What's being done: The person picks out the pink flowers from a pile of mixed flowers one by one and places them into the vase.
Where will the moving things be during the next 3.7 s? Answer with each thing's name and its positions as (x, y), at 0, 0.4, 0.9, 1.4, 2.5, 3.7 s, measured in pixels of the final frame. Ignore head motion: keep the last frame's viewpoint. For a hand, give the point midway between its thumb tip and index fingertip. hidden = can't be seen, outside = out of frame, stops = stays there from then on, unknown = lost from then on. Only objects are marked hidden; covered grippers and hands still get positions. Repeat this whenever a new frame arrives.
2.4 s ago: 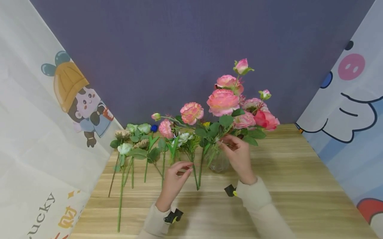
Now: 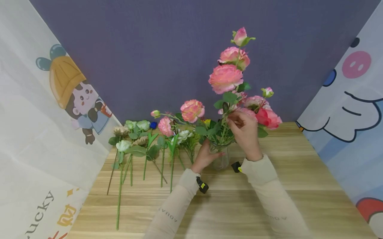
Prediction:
pink peony stem with bud: (228, 84) (216, 94) (214, 100) (211, 106) (212, 114) (208, 115)
right hand: (230, 118) (227, 122) (224, 126) (222, 130) (221, 139) (221, 136)

